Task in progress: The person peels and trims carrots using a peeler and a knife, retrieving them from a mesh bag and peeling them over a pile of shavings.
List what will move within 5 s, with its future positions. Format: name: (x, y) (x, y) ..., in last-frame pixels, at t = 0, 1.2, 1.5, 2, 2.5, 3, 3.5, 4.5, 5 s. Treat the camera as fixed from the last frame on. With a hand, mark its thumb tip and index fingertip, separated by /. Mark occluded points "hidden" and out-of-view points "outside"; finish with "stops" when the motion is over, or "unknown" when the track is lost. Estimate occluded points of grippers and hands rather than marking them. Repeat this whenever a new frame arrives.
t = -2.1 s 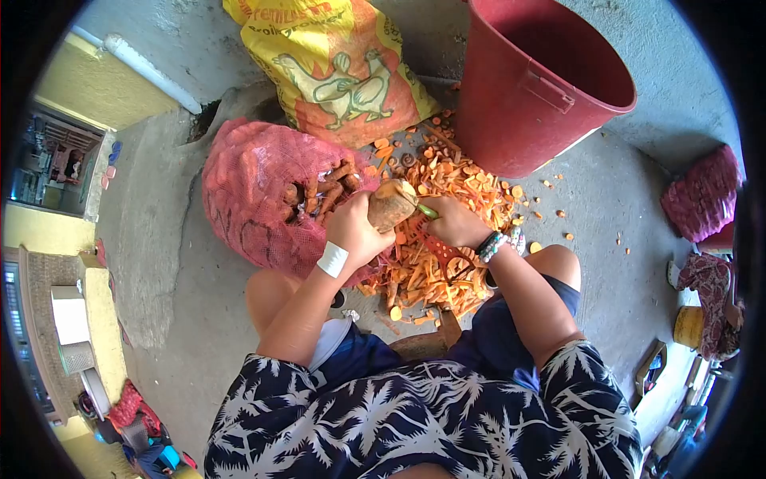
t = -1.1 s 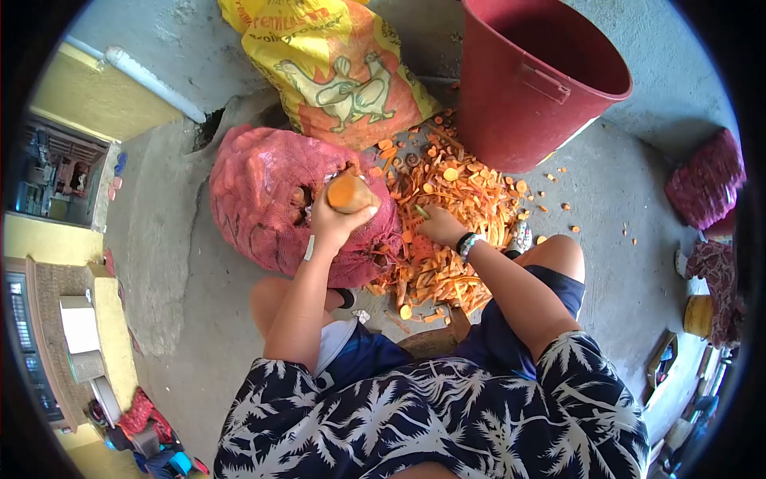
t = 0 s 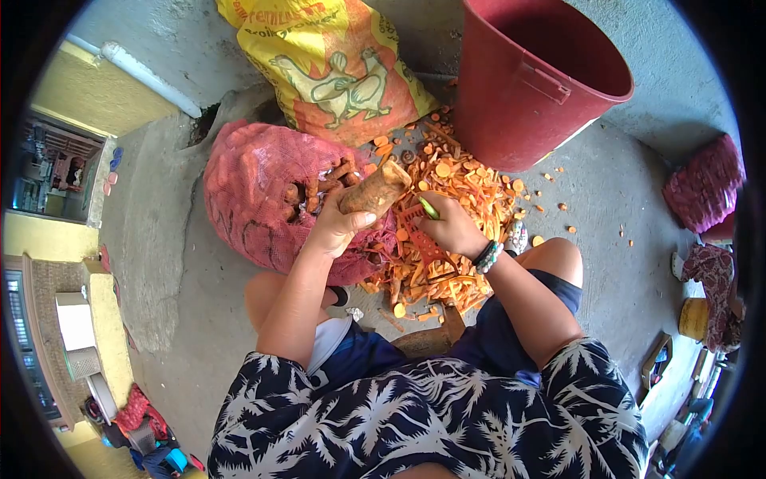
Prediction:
short thick carrot: (375, 193) (355, 182) (361, 181) (374, 193) (375, 194) (376, 195) (380, 197) (383, 206) (389, 202)
green-handled knife: (427, 207) (458, 169) (447, 163) (469, 135) (471, 134) (477, 130) (484, 132) (488, 125) (459, 133)
orange plastic peeler: (419, 234) (426, 168) (408, 165) (440, 131) (441, 130) (446, 129) (453, 128) (457, 121) (423, 139)
left hand: (373, 215)/(377, 189) (350, 194)/(363, 172) (334, 162)/(362, 157) (355, 171)/(377, 170) (355, 171)/(382, 173) (360, 171)/(390, 176) (363, 173)/(390, 178) (366, 178)/(392, 183) (369, 172)/(394, 175)
right hand: (421, 221)/(417, 208) (430, 165)/(437, 160) (413, 161)/(421, 149) (440, 130)/(451, 123) (441, 131)/(452, 124) (448, 123)/(459, 119) (457, 123)/(467, 119) (461, 113)/(468, 110) (430, 133)/(439, 119)

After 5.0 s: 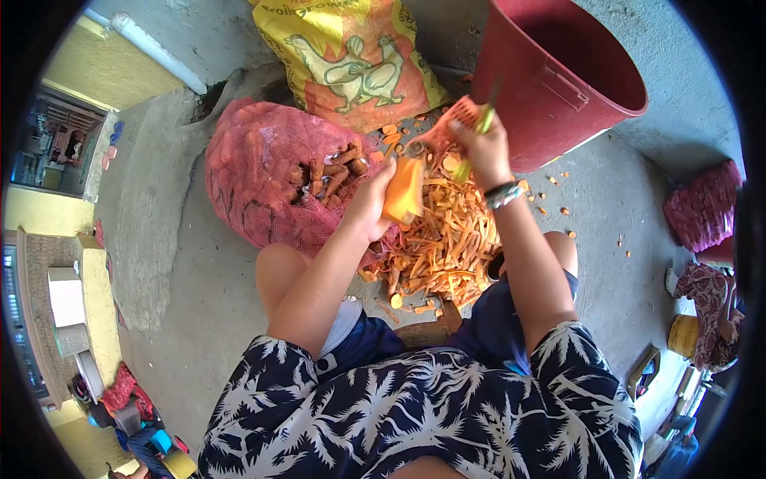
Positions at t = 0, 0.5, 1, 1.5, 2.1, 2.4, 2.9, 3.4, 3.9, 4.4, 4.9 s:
short thick carrot: (405, 189) (406, 188) (401, 182) (392, 178) (391, 179) (392, 183) (383, 183) (400, 191) (387, 181) (406, 197) (393, 182)
green-handled knife: (481, 127) (474, 128) (460, 144) (467, 161) (478, 166) (465, 156) (476, 166) (458, 140) (470, 172) (481, 132) (462, 158)
orange plastic peeler: (444, 129) (440, 130) (424, 159) (428, 163) (435, 164) (425, 165) (435, 163) (427, 148) (429, 170) (443, 136) (422, 165)
left hand: (388, 157)/(412, 162) (387, 156)/(411, 164) (382, 155)/(407, 161) (372, 154)/(398, 158) (369, 148)/(400, 152) (372, 153)/(399, 156) (357, 156)/(390, 159) (377, 163)/(402, 163) (363, 160)/(392, 158) (381, 163)/(412, 173) (377, 159)/(401, 159)
right hand: (452, 124)/(461, 111) (446, 127)/(456, 118) (437, 146)/(446, 132) (437, 156)/(448, 143) (451, 154)/(459, 145) (437, 156)/(448, 134) (444, 155)/(456, 145) (428, 144)/(435, 127) (437, 166)/(448, 154) (450, 133)/(458, 119) (431, 158)/(440, 142)

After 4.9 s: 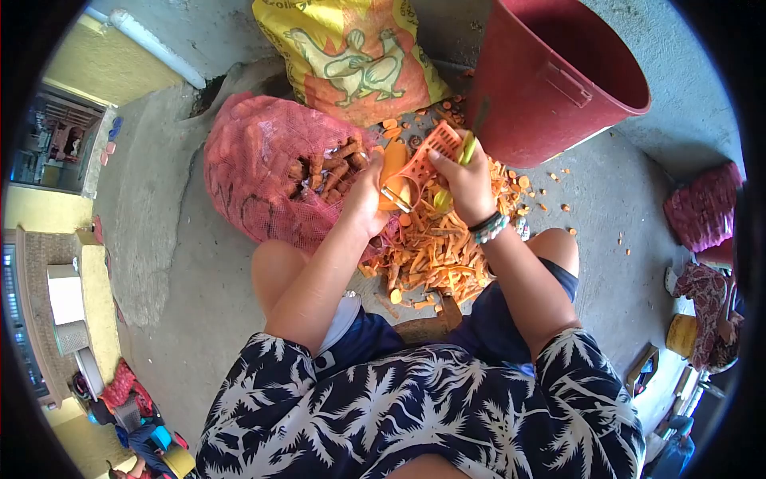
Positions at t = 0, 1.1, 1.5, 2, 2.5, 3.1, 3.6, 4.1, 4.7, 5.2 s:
short thick carrot: (394, 176) (409, 195) (409, 193) (404, 176) (392, 176) (400, 187) (446, 95) hidden hidden hidden
green-handled knife: (464, 153) (527, 123) (503, 138) (485, 157) (489, 156) (513, 133) (546, 139) (518, 128) (505, 123) (506, 126)
orange plastic peeler: (424, 159) (496, 108) (466, 132) (441, 150) (445, 144) (477, 126) (529, 109) (497, 105) (482, 107) (479, 108)
left hand: (378, 153)/(402, 153) (391, 162)/(416, 170) (429, 213)/(413, 182) (423, 199)/(403, 171) (406, 188)/(386, 164) (384, 187)/(390, 162) (451, 105)/(442, 101) (348, 169)/(345, 165) (356, 230)/(355, 220) (340, 237)/(340, 230)
right hand: (433, 153)/(442, 136) (505, 104)/(516, 106) (482, 124)/(483, 119) (457, 141)/(470, 136) (456, 140)/(472, 134) (486, 121)/(494, 116) (540, 112)/(540, 114) (506, 107)/(505, 105) (493, 104)/(492, 104) (492, 106)/(492, 106)

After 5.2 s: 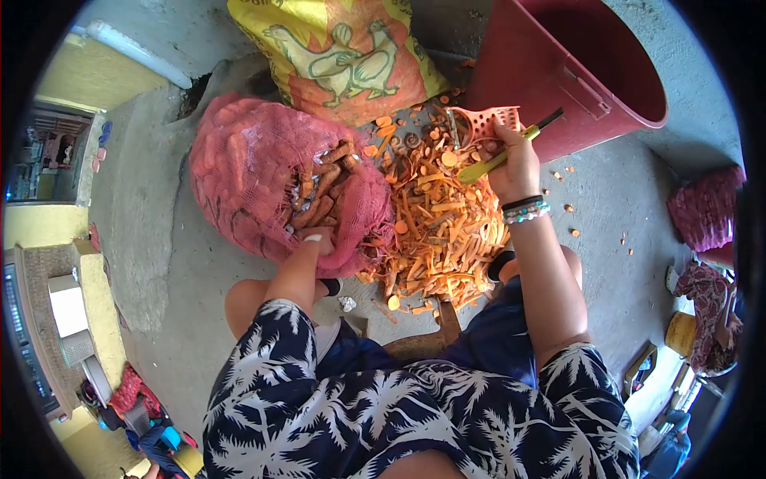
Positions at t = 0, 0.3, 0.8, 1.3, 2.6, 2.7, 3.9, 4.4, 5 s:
long carrot: hidden (326, 214) (275, 157) (324, 221) (413, 223) (413, 221) (391, 235) (392, 212) (400, 226)
green-handled knife: (513, 145) (521, 148) (523, 156) (508, 168) (481, 172) (482, 172) (503, 167) (493, 162) (464, 174)
orange plastic peeler: (483, 123) (492, 127) (494, 134) (473, 155) (460, 195) (461, 196) (449, 170) (452, 155) (427, 186)
left hand: (333, 252)/(334, 242) (328, 236)/(332, 234) (252, 182)/(247, 172) (289, 189)/(316, 182) (401, 296)/(412, 212) (403, 293)/(411, 212) (400, 246)/(406, 215) (395, 237)/(399, 219) (402, 248)/(392, 232)
right hand: (498, 120)/(498, 120) (505, 125)/(507, 128) (509, 131)/(512, 133) (488, 148)/(496, 150) (465, 164)/(450, 148) (469, 168)/(449, 150) (464, 161)/(472, 151) (460, 152)/(472, 148) (432, 181)/(450, 172)

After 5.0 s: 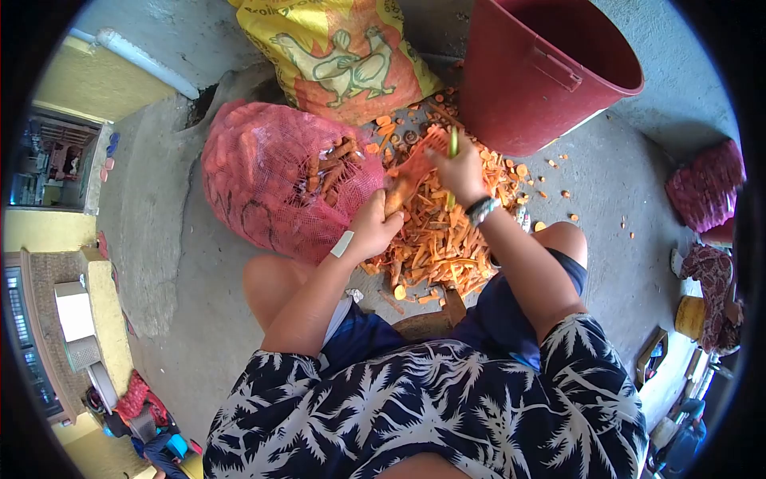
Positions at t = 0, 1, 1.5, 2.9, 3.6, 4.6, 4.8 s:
green-handled knife: (454, 146) (481, 131) (502, 132) (514, 140) (465, 171) (496, 138) (486, 147)
orange plastic peeler: (421, 158) (461, 140) (476, 133) (485, 124) (440, 154) (469, 135) (458, 139)
left hand: (402, 214)/(392, 201) (396, 229)/(384, 216) (389, 224)/(377, 214) (372, 194)/(383, 215) (421, 227)/(402, 192) (401, 218)/(400, 221) (398, 216)/(397, 223)
right hand: (426, 152)/(442, 146) (468, 136)/(478, 131) (483, 132)/(494, 130) (498, 120)/(503, 124) (457, 147)/(450, 144) (469, 134)/(484, 130) (456, 141)/(469, 134)

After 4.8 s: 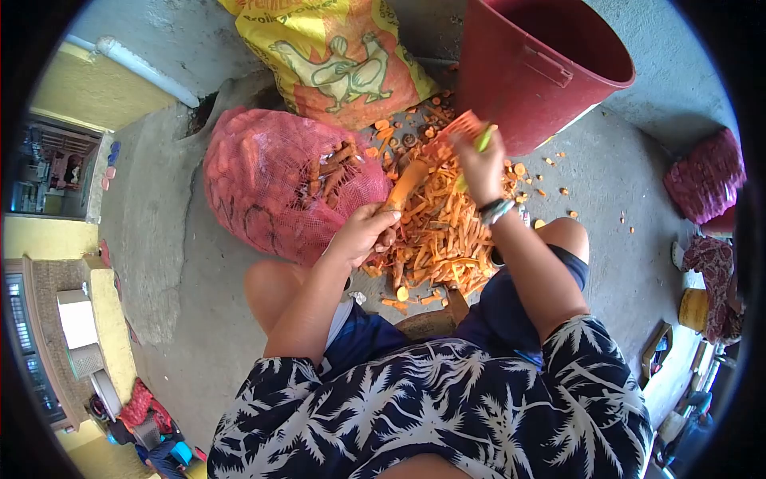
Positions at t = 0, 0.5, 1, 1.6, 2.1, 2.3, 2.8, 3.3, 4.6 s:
long carrot: (400, 195) (397, 195) (401, 187) (406, 185) (414, 189) (419, 190) (425, 189) (377, 158) (406, 194)
green-handled knife: (481, 144) (475, 156) (505, 146) (518, 146) (521, 126) (532, 120) (485, 148) (458, 172) (507, 126)
orange plastic peeler: (454, 137) (446, 147) (483, 131) (492, 126) (489, 114) (497, 123) (470, 150) (425, 196) (478, 127)
left hand: (397, 213)/(397, 219) (385, 206)/(402, 211) (384, 202)/(410, 205) (395, 213)/(411, 206) (401, 225)/(391, 194) (402, 227)/(392, 193) (404, 227)/(400, 180) (382, 166)/(387, 155) (385, 219)/(387, 192)
right hand: (451, 138)/(464, 132) (451, 145)/(461, 137) (489, 124)/(498, 126) (509, 125)/(516, 126) (503, 104)/(509, 106) (510, 106)/(516, 107) (474, 131)/(463, 131) (437, 161)/(428, 165) (483, 122)/(492, 117)

